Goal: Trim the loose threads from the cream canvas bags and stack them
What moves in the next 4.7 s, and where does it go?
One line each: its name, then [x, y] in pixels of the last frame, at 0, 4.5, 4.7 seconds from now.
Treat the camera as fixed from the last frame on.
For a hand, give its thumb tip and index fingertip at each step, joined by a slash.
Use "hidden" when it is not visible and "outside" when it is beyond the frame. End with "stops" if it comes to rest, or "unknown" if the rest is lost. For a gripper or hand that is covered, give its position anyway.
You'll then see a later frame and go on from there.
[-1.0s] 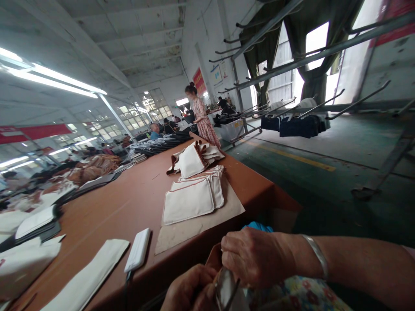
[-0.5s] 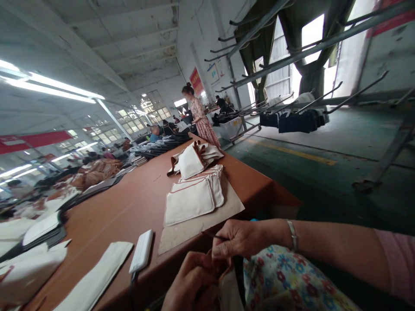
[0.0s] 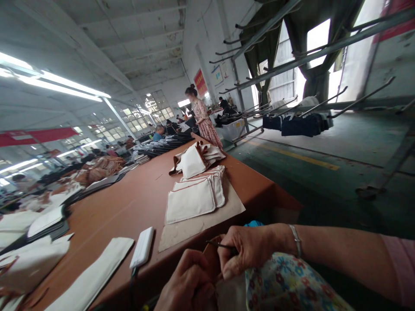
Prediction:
cream canvas bag with brown trim: [228, 291] [200, 268] [205, 271]
small dark thread snips: [222, 245] hidden [228, 240]
left hand: [209, 281]/[208, 298] [190, 258]/[190, 247] [192, 257]/[195, 261]

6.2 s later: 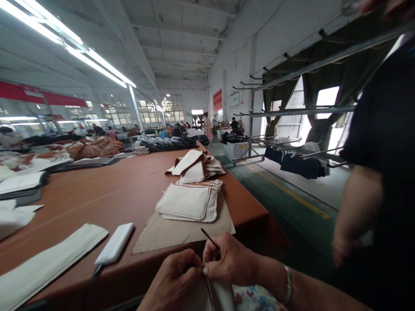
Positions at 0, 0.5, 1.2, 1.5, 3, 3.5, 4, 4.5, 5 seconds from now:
cream canvas bag with brown trim: [211, 295] [206, 297] [220, 306] [221, 307] [225, 285] [214, 286] [204, 287] outside outside
small dark thread snips: [211, 240] [224, 252] [220, 248] [226, 255] [234, 219] [230, 230] [226, 242] [215, 260] [211, 260]
left hand: [203, 270]/[201, 278] [202, 255]/[201, 275] [223, 280]/[208, 299] [218, 279]/[202, 294] outside unknown
right hand: [206, 275]/[208, 269] [212, 275]/[212, 276] [216, 273]/[224, 282] [213, 284]/[224, 285] [227, 249]/[230, 253] unknown

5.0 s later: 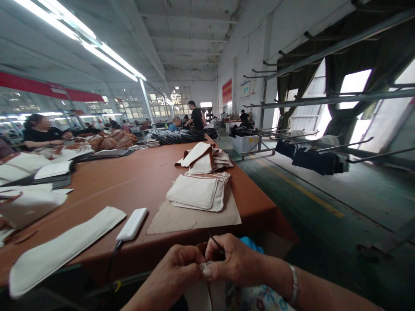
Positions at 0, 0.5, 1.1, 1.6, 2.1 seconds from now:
cream canvas bag with brown trim: [207, 292] [211, 293] [212, 291] [212, 296] [223, 288]
small dark thread snips: [216, 243] [215, 238] [220, 253] [222, 247] [224, 242]
left hand: [210, 271]/[204, 278] [216, 268]/[203, 278] [207, 272]/[204, 281] [215, 270]/[202, 286] [222, 274]/[205, 291]
right hand: [205, 276]/[212, 267] [213, 270]/[211, 268] [219, 270]/[215, 273] [221, 284]/[219, 282] [219, 275]/[225, 278]

